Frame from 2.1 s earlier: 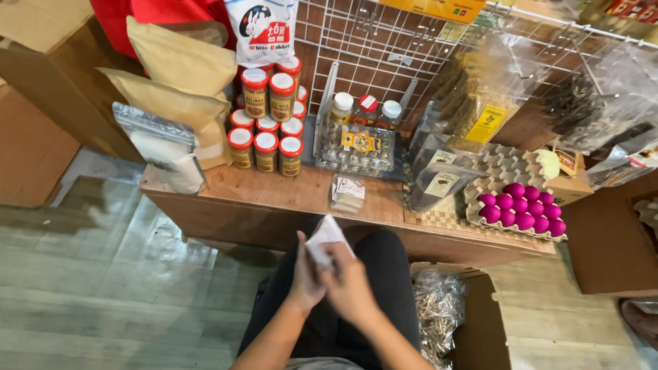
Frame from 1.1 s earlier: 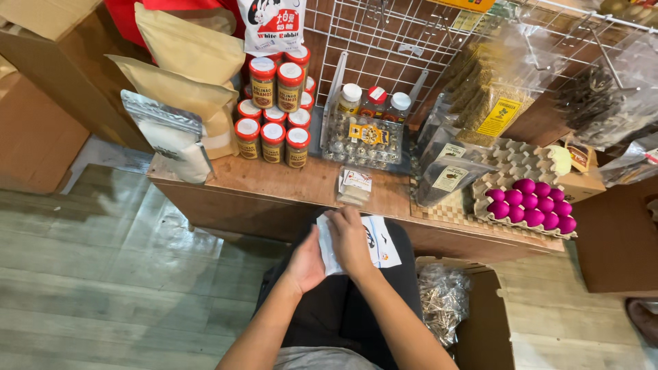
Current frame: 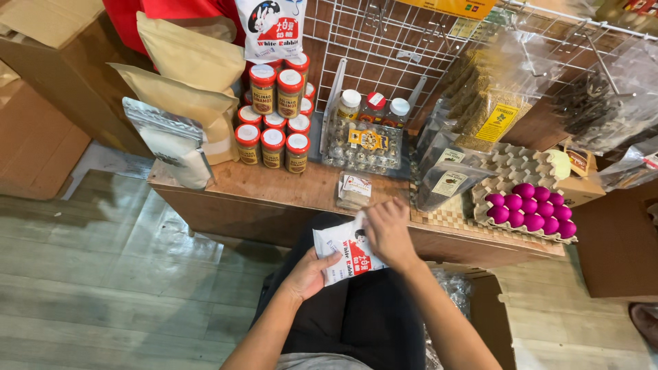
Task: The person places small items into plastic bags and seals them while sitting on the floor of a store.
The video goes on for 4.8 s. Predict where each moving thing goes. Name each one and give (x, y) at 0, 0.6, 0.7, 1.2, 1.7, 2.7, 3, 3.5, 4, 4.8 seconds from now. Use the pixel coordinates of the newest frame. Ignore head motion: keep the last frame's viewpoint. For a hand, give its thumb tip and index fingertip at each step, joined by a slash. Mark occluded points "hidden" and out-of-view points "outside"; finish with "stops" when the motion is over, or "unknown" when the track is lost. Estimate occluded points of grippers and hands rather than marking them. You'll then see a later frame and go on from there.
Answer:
White Rabbit candy bag: (350, 252) (345, 237) (340, 234) (344, 237) (337, 234) (342, 234) (344, 238) (337, 231) (332, 227) (335, 222)
crumpled white tissue: (361, 219) (378, 240) (378, 238) (378, 231) (382, 210) (381, 218) (379, 205) (381, 217) (386, 218) hidden
left hand: (349, 260)/(348, 249) (333, 250)/(331, 239) (331, 247)/(330, 235) (332, 250)/(331, 237) (326, 244)/(326, 234) (326, 246)/(327, 235) (327, 248)/(329, 237) (319, 243)/(321, 231) (313, 240)/(317, 229) (280, 234)/(311, 232)
right hand: (363, 225)/(365, 224) (389, 231)/(382, 218) (353, 256)/(345, 241) (367, 222)/(374, 213) (390, 214)/(390, 218) (384, 215)/(388, 216) (384, 200)/(387, 200) (387, 213)/(391, 214) (398, 221)/(402, 216) (290, 246)/(299, 250)

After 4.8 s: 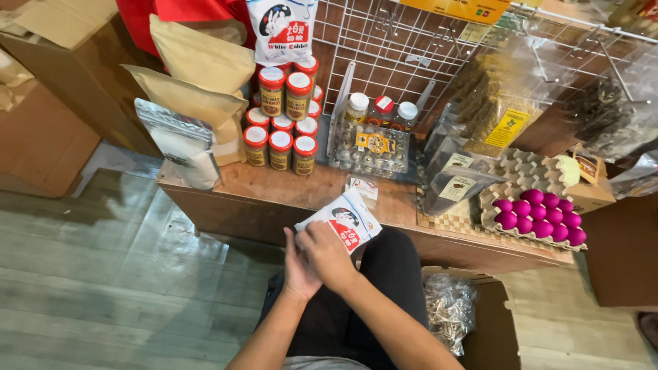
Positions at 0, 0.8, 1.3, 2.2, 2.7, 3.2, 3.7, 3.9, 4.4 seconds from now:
White Rabbit candy bag: (342, 223) (340, 229) (346, 233) (360, 234) (363, 243) (349, 230) (334, 216) (321, 185) (274, 56)
crumpled white tissue: hidden hidden hidden (386, 212) (391, 224) (408, 223) hidden hidden hidden
left hand: (288, 235)/(319, 233) (320, 246)/(327, 231) (323, 249)/(329, 232) (354, 232)/(353, 236) (362, 236)/(356, 238) (345, 221)/(340, 222) (331, 204)/(330, 207) (322, 170)/(319, 169) (255, 12)/(251, 6)
right hand: (298, 246)/(307, 251) (389, 196)/(375, 188) (365, 205)/(364, 200) (375, 234)/(371, 218) (381, 236)/(371, 222) (402, 211)/(394, 211) (363, 204)/(363, 220) (351, 167)/(352, 184) (307, 14)/(319, 49)

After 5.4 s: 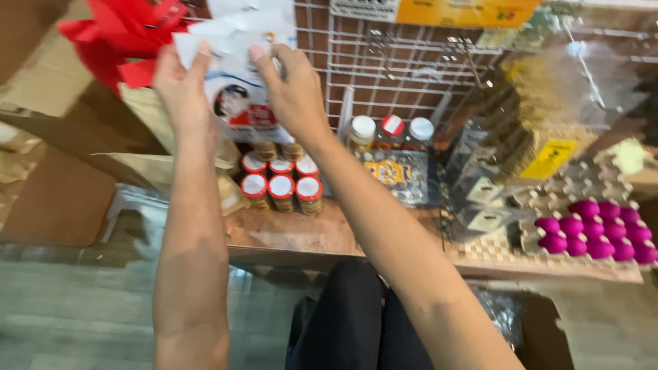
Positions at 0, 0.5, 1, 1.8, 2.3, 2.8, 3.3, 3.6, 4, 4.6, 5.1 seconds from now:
White Rabbit candy bag: (239, 87) (230, 63) (269, 69) (251, 82) stops
crumpled white tissue: hidden (379, 239) (492, 337) hidden hidden hidden hidden hidden (522, 328) hidden hidden
clear bag of dried fish: hidden hidden hidden hidden hidden hidden hidden outside (471, 286) (381, 253) (366, 300)
left hand: (207, 39)/(195, 37) (262, 66)/(196, 53) (260, 35)/(257, 61) (420, 256)/(414, 226) (442, 249)/(437, 249) (446, 256)/(436, 255) (447, 257)/(440, 256) (441, 254)/(440, 257) (471, 311)/(480, 265) (348, 257)/(409, 270) (366, 309)/(389, 281)
right hand: (256, 55)/(263, 74) (372, 231)/(370, 226) (501, 330)/(499, 322) (471, 369)/(468, 368) (474, 355)/(464, 346) (457, 320)/(462, 304) (483, 322)/(492, 307) (502, 334)/(511, 310) (506, 326)/(497, 282) (360, 313)/(344, 284) (361, 226)/(379, 242)

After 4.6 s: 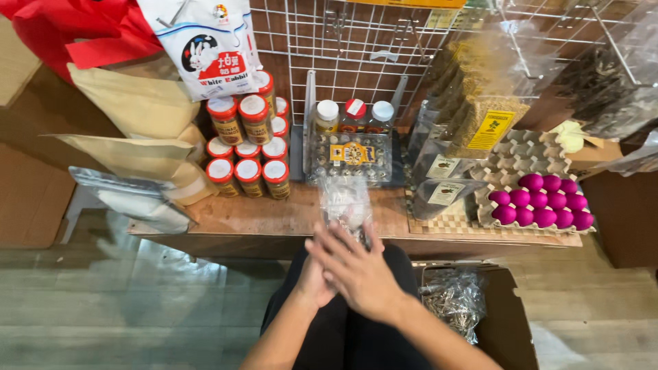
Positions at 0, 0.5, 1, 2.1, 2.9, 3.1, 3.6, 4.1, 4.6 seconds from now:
crumpled white tissue: hidden hidden hidden hidden (315, 217) (328, 226) (363, 259) (398, 256) (408, 246)
clear bag of dried fish: (345, 221) (332, 263) (321, 236) (339, 248) (325, 277) (324, 272) (341, 295) (368, 265) (387, 254)
left hand: (315, 227)/(373, 238) (331, 269)/(353, 246) (300, 242)/(326, 230) (336, 256)/(312, 223) (294, 260)/(327, 239) (304, 252)/(329, 235) (325, 264)/(353, 252) (361, 263)/(367, 230) (401, 277)/(361, 224)
right hand: (326, 277)/(311, 250) (325, 195)/(343, 211) (310, 265)/(283, 251) (345, 260)/(348, 236) (329, 234)/(322, 221) (338, 247)/(329, 235) (361, 268)/(364, 254) (412, 251)/(393, 235) (410, 242)/(395, 238)

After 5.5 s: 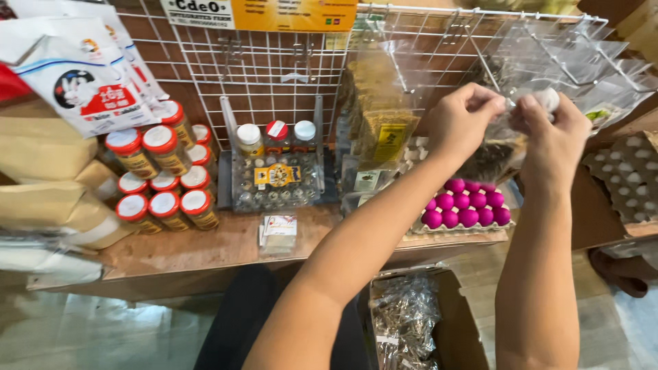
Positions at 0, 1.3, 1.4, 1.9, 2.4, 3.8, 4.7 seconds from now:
clear bag of dried fish: hidden hidden hidden hidden hidden (253, 309) (237, 315)
left hand: (506, 104)/(503, 108) (382, 262)/(385, 255) (376, 258)/(380, 253) (378, 257)/(381, 251) (380, 255)/(382, 254) (239, 285)/(272, 279) (218, 293)/(256, 281)
right hand: (525, 104)/(522, 114) (418, 313)/(411, 304) (406, 317)/(397, 307) (378, 296)/(372, 290) (397, 298)/(396, 293) (240, 304)/(217, 280) (236, 282)/(242, 270)

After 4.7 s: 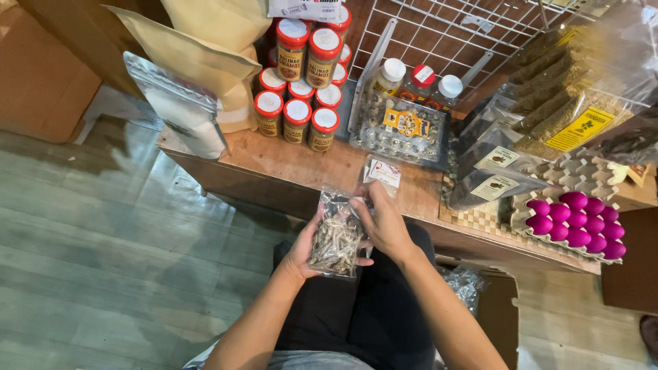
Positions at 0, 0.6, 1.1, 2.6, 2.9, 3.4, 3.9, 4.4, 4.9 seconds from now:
crumpled white tissue: hidden hidden hidden (382, 225) (369, 211) (350, 190) (363, 218) (351, 197) (348, 254)
clear bag of dried fish: (337, 236) (344, 235) (336, 236) (343, 228) (344, 222) (345, 253) (344, 245) (344, 235) (339, 234)
left hand: (322, 211)/(359, 214) (329, 215)/(371, 220) (362, 235)/(371, 226) (342, 217)/(351, 203) (308, 208)/(345, 202) (354, 255)/(362, 223) (344, 253)/(346, 219) (329, 213)/(348, 205) (325, 221)/(349, 203)
right hand: (350, 207)/(357, 199) (379, 181)/(384, 179) (324, 234)/(321, 217) (388, 219)/(380, 204) (335, 263)/(316, 250) (352, 197)/(347, 193) (358, 222)/(356, 217) (366, 210)/(353, 197) (354, 262)/(335, 249)

